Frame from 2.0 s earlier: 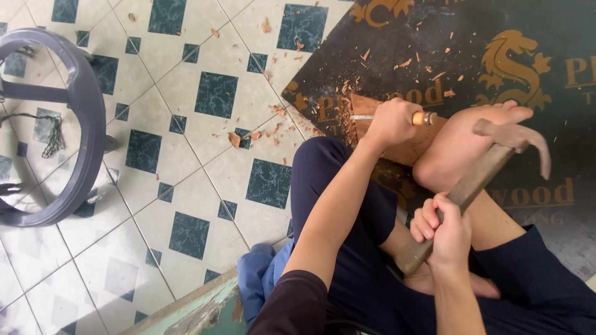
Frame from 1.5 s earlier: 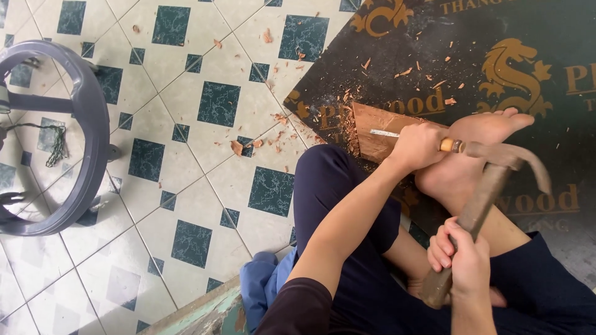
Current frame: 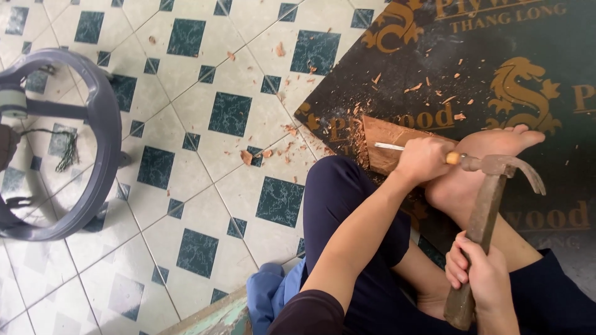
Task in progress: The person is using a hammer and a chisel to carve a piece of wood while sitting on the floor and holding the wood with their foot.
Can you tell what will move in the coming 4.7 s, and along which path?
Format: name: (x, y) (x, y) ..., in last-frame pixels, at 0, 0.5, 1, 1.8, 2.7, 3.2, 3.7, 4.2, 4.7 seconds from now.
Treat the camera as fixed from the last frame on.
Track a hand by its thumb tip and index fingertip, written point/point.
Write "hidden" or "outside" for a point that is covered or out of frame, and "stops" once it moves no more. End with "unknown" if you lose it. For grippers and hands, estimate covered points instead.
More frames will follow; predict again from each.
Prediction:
claw hammer with wooden handle: (481, 225) (473, 221) (508, 210) (518, 212) (477, 204) (492, 212) (509, 206) (486, 199) (497, 214)
chisel with orange wooden handle: (421, 153) (415, 146) (437, 149) (433, 142) (412, 134) (423, 138) (419, 133) (412, 131) (434, 143)
left hand: (450, 160)/(442, 162) (440, 152)/(432, 152) (468, 158)/(454, 157) (459, 147)/(446, 152) (430, 143)/(428, 144) (450, 146)/(438, 148) (442, 139)/(437, 142) (434, 135)/(431, 139) (456, 148)/(450, 154)
right hand: (456, 236)/(468, 261) (451, 231)/(460, 252) (477, 215)/(479, 234) (482, 219)/(490, 237) (454, 208)/(464, 232) (464, 223)/(473, 237) (474, 214)/(477, 227) (453, 211)/(459, 233) (465, 223)/(469, 239)

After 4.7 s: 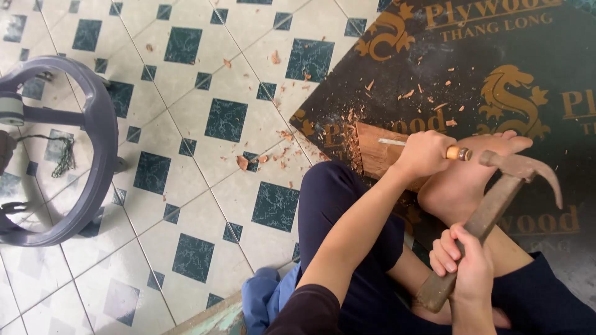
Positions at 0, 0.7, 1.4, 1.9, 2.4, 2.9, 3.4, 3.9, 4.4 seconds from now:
claw hammer with wooden handle: (484, 218) (484, 213) (467, 204) (473, 201) (499, 226) (476, 220) (480, 224) (459, 218) (489, 219)
chisel with orange wooden handle: (425, 148) (417, 142) (412, 137) (408, 138) (426, 156) (423, 155) (418, 155) (410, 149) (417, 152)
left hand: (447, 153)/(441, 158) (439, 148)/(433, 150) (439, 144)/(430, 146) (430, 144)/(424, 147) (457, 166)/(442, 167) (450, 163)/(441, 166) (441, 162)/(433, 166) (435, 155)/(425, 158) (444, 158)/(435, 163)
right hand: (454, 227)/(458, 242) (455, 224)/(461, 239) (442, 215)/(449, 230) (442, 211)/(450, 229) (467, 233)/(471, 253) (444, 233)/(453, 243) (448, 228)/(454, 250) (430, 229)/(441, 253) (452, 227)/(458, 243)

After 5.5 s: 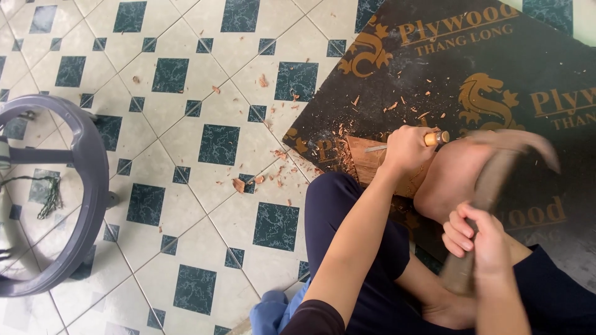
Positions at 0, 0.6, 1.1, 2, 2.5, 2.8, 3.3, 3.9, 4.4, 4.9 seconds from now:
claw hammer with wooden handle: (482, 203) (466, 201) (451, 216) (463, 215) (464, 225) (459, 225) (460, 227) (460, 216) (462, 214) (456, 226)
chisel with orange wooden handle: (407, 143) (402, 150) (397, 154) (387, 152) (407, 159) (403, 159) (401, 155) (395, 149) (391, 147) (407, 154)
left hand: (430, 142)/(426, 151) (416, 155)/(416, 159) (422, 162)/(416, 165) (404, 155)/(403, 159) (430, 165)/(424, 169) (430, 166)/(419, 169) (425, 164)/(418, 165) (413, 157)/(409, 158) (411, 153)/(408, 156) (432, 157)/(422, 162)
right hand: (460, 211)/(470, 226) (446, 209)/(452, 221) (433, 222)/(443, 236) (435, 229)/(443, 241) (443, 234)/(449, 248) (439, 233)/(448, 250) (437, 237)/(442, 247) (431, 227)/(438, 239) (434, 221)/(441, 237) (432, 236)/(439, 247)

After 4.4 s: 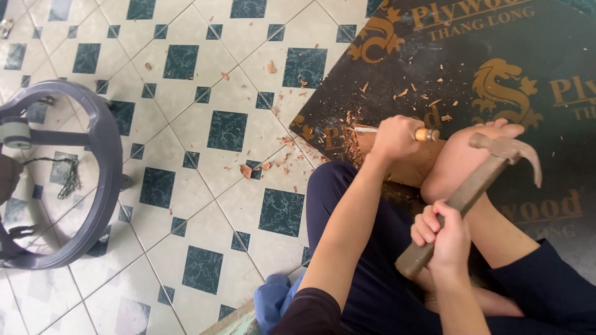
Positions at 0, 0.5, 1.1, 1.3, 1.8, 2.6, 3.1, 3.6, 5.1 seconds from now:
claw hammer with wooden handle: (464, 197) (458, 210) (461, 198) (461, 195) (454, 189) (460, 205) (457, 206) (454, 202) (476, 201)
chisel with orange wooden handle: (397, 132) (413, 139) (410, 136) (410, 135) (403, 133) (413, 143) (408, 140) (402, 136) (408, 135)
left hand: (417, 139)/(414, 141) (439, 142)/(428, 147) (433, 140)/(429, 143) (435, 138)/(427, 142) (428, 136)/(424, 138) (433, 148)/(427, 152) (429, 147)/(425, 149) (425, 142)/(417, 145) (433, 142)/(423, 144)
right hand: (435, 204)/(442, 220) (432, 220)/(439, 231) (438, 209)/(447, 223) (437, 209)/(447, 220) (434, 201)/(444, 218) (437, 212)/(441, 221) (435, 214)/(442, 237) (432, 210)/(443, 231) (452, 210)/(457, 222)

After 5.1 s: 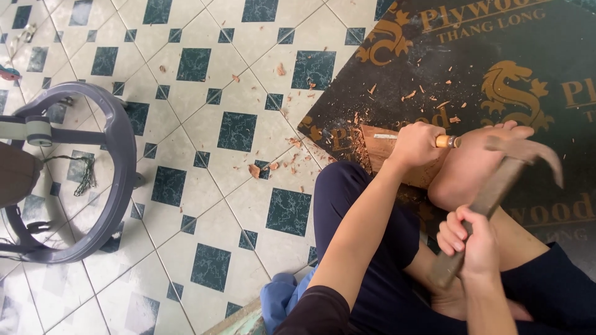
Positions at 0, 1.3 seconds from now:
claw hammer with wooden handle: (484, 204) (468, 196)
right hand: (460, 213)/(465, 224) (445, 201)/(454, 224)

